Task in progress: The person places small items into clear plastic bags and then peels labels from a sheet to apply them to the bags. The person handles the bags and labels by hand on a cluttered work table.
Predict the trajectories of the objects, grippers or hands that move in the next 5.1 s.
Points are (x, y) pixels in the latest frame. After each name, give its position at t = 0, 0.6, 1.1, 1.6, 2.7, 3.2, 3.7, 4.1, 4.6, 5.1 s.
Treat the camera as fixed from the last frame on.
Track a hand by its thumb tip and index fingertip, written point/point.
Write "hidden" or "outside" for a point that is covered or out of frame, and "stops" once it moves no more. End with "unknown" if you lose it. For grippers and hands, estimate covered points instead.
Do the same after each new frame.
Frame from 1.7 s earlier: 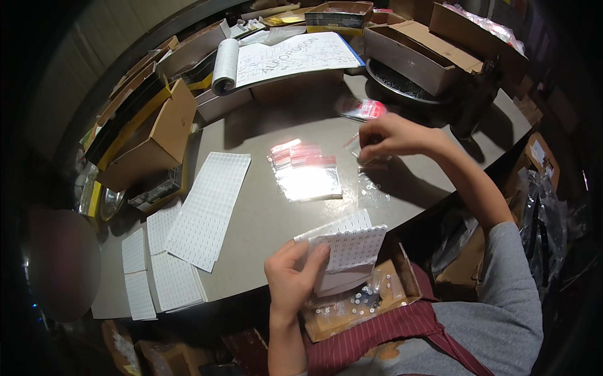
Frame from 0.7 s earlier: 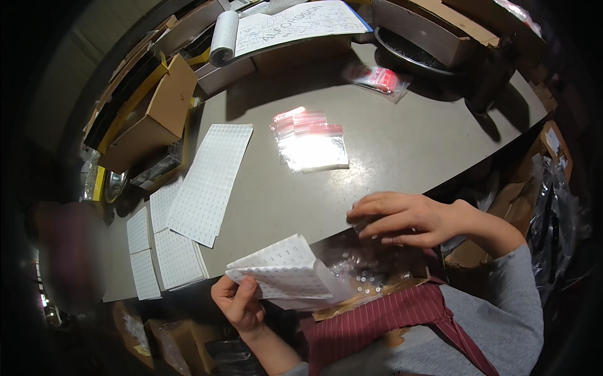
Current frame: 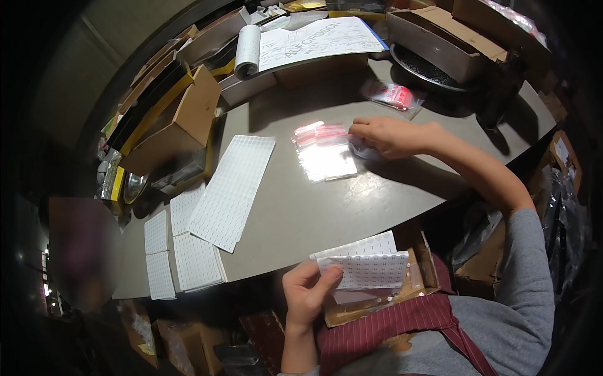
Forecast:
folded white label sheet: (366, 266) (379, 254) (382, 246) (381, 243) (358, 283) (396, 245) (405, 248) (398, 244) (395, 248) (401, 237)
small clear zip bag: (362, 148) (380, 140) (386, 162) (386, 162) (386, 162) (386, 162) (363, 190) (361, 188) (361, 188) (365, 192)
small clear zip bag: hidden hidden (391, 117) (417, 141) (393, 149) (373, 159) (395, 150) stops
left hand: (336, 270)/(338, 260) (351, 258)/(352, 251) (355, 249)/(356, 243) (353, 249)/(354, 243) (332, 284)/(329, 278) (371, 243)/(368, 237) (381, 244)/(378, 241) (381, 235)/(378, 232) (380, 239)/(376, 231) (384, 233)/(381, 230)
right hand: (367, 145)/(357, 138) (379, 130)/(375, 124) (392, 120)/(385, 124) (409, 136)/(414, 143) (290, 240)/(276, 234) (387, 160)/(371, 165) (394, 193)/(378, 182) (392, 217)/(381, 201) (387, 227)/(377, 214) (383, 191)/(381, 182)

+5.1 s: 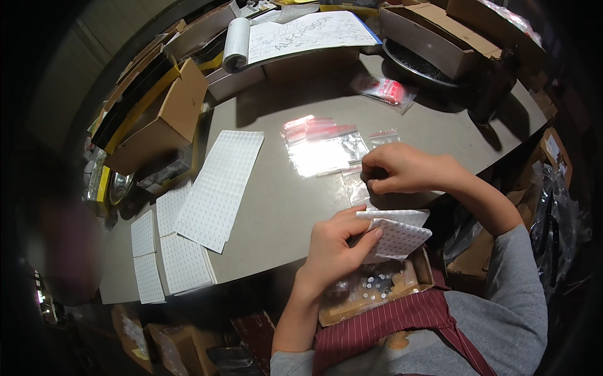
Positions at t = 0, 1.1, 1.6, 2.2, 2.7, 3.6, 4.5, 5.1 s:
folded white label sheet: (396, 234) (394, 236) (371, 271) (368, 232) (370, 230) (381, 252) (374, 254) (361, 244)
small clear zip bag: (357, 188) (353, 188) (366, 224) hidden hidden hidden hidden hidden
left hand: (378, 230)/(375, 227) (378, 237)/(375, 232) (341, 263)/(342, 254) (339, 240)/(335, 232) (342, 244)/(345, 234) (340, 278)/(348, 256) (325, 276)/(332, 254) (332, 255)/(330, 243)
right hand: (376, 187)/(373, 177) (371, 197)/(371, 192) (394, 242)/(386, 226) (395, 218)/(379, 189) (398, 219)/(380, 183) (406, 195)/(397, 186) (423, 225)/(391, 222) (397, 233)/(375, 209)

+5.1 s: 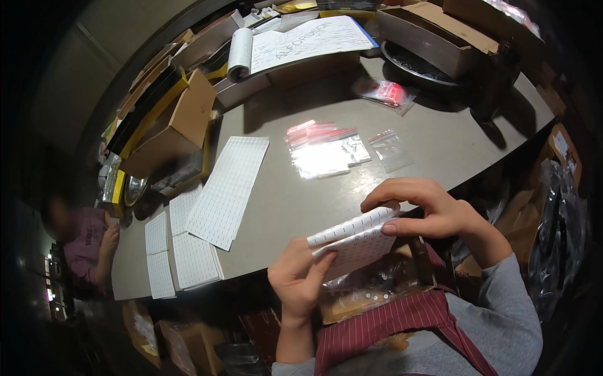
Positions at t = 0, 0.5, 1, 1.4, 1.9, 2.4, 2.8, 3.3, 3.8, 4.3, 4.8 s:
folded white label sheet: (356, 243) (366, 243) (364, 229) (365, 229) (364, 227) (364, 225) (365, 224) (361, 222) (355, 229) (364, 223) (364, 229)
small clear zip bag: (390, 150) (390, 150) (390, 150) (390, 150) (390, 150) (390, 150) (390, 150) (390, 150) (390, 150) (403, 144) (402, 141)
small clear zip bag: hidden hidden (355, 149) (355, 149) (355, 149) (349, 148) (363, 142) (377, 176) stops
left hand: (330, 254)/(328, 242) (343, 246)/(343, 234) (341, 238)/(346, 225) (343, 227)/(343, 220) (342, 225)/(341, 220) (344, 223)/(343, 220) (340, 225)/(343, 220) (338, 222)/(339, 217) (340, 220)/(338, 216) (338, 223)/(336, 218) (342, 231)/(341, 221)
right hand: (391, 232)/(370, 209) (387, 217)/(379, 211) (394, 208)/(386, 195) (400, 158)/(397, 149) (374, 141)/(373, 130) (358, 137)/(363, 119) (376, 133)/(359, 127) (384, 170)/(369, 154) (377, 219)/(370, 208) (417, 146)/(418, 143) (407, 173)/(408, 162)

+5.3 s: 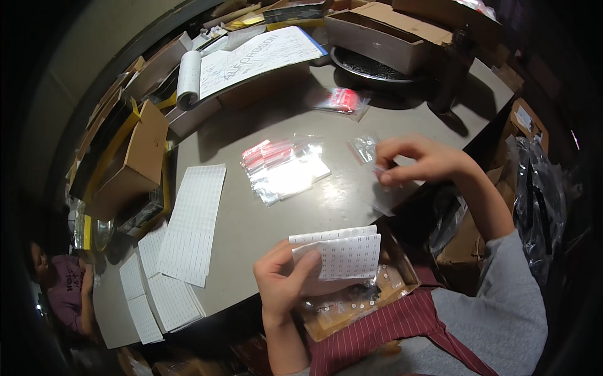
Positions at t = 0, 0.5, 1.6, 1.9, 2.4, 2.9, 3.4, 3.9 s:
folded white label sheet: (341, 255) (339, 251) (293, 286) (300, 275) (322, 256) (312, 241) stops
small clear zip bag: (365, 149) (351, 163) (347, 215) hidden hidden hidden hidden hidden
small clear zip bag: (387, 192) (344, 183) (354, 260) hidden hidden hidden hidden hidden
small clear zip bag: (308, 151) (308, 151) (308, 151) (308, 151) (308, 151) (307, 146) (350, 141) hidden
left hand: (315, 256)/(313, 247) (312, 253)/(312, 246) (251, 294)/(253, 284) (271, 283)/(267, 273) (303, 264)/(300, 255) (284, 241)/(284, 239) (285, 245)/(285, 243) (285, 246)/(283, 237)
right hand: (385, 180)/(387, 178) (344, 173)/(339, 161) (377, 280)/(353, 246) (385, 244)/(378, 240) (359, 227)/(350, 220) (324, 151)/(328, 148) (357, 145)/(364, 126) (322, 161)/(319, 145)

